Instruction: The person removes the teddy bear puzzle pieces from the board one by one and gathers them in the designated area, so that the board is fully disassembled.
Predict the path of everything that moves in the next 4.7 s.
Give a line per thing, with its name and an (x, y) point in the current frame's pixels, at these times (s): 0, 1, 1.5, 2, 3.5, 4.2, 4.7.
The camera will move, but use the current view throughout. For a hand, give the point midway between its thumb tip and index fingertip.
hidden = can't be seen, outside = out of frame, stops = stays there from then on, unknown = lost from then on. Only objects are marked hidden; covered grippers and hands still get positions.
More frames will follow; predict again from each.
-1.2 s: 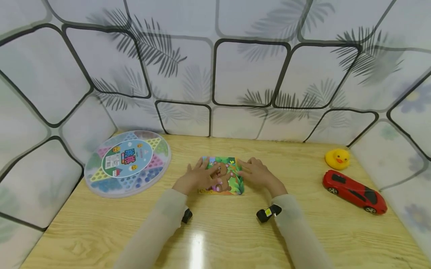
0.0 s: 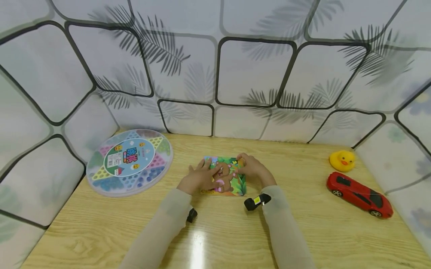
green corner puzzle piece with yellow butterfly: (236, 162) (239, 161) (238, 161) (256, 154) stops
right hand: (236, 166) (236, 163) (239, 159) (258, 153) (261, 152) (253, 160) (234, 166)

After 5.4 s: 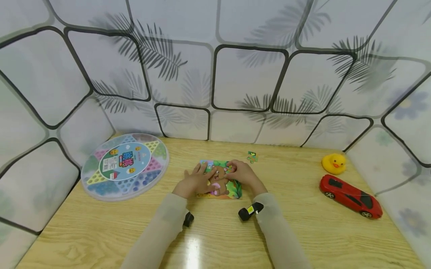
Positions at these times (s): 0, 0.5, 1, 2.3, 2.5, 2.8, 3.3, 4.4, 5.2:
brown and green puzzle piece with bear's head: (220, 165) (220, 165) (220, 165) (221, 165) (220, 165) (223, 166) (239, 165) (268, 158) (268, 159)
right hand: (225, 171) (225, 171) (225, 171) (226, 167) (227, 167) (230, 167) (246, 164) (276, 157) (277, 156)

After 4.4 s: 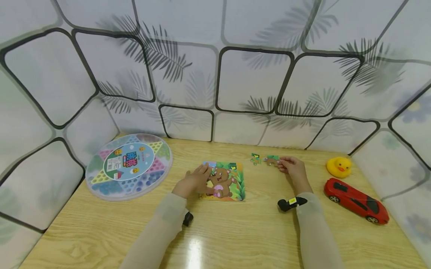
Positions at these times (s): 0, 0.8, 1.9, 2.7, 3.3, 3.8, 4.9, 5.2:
right hand: (280, 159) (281, 159) (267, 163) (228, 168) (216, 169) (215, 167) stops

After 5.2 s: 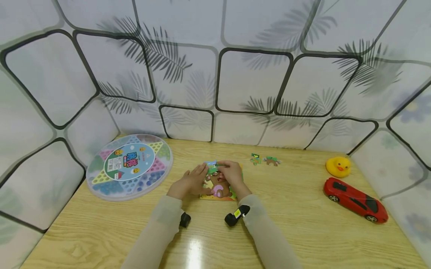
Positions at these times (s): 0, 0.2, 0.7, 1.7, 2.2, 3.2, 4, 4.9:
blue and green corner puzzle piece: (211, 167) (213, 167) (220, 165) (263, 162) (283, 162) (288, 162) stops
right hand: (217, 165) (220, 164) (226, 162) (267, 160) (287, 159) (294, 159) (289, 161) (266, 164)

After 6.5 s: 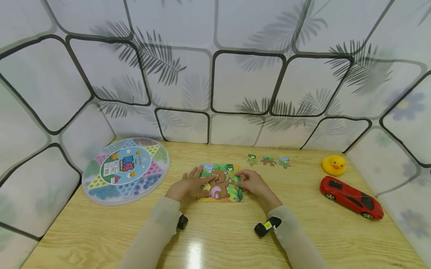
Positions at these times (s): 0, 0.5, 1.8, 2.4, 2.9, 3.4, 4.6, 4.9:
puzzle piece with bear's paw and leaves: (234, 181) (234, 180) (233, 177) (233, 178) (233, 177) (235, 179) (250, 172) (251, 172)
right hand: (235, 179) (235, 180) (235, 179) (236, 176) (237, 175) (239, 176) (257, 169) (257, 169)

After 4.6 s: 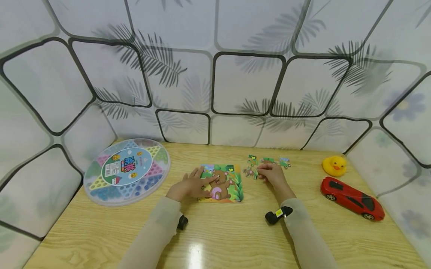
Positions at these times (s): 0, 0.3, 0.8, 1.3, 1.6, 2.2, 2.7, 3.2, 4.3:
right hand: (257, 170) (258, 170) (258, 168) (255, 168) (249, 169) (231, 176) (226, 179) (224, 178) (226, 176)

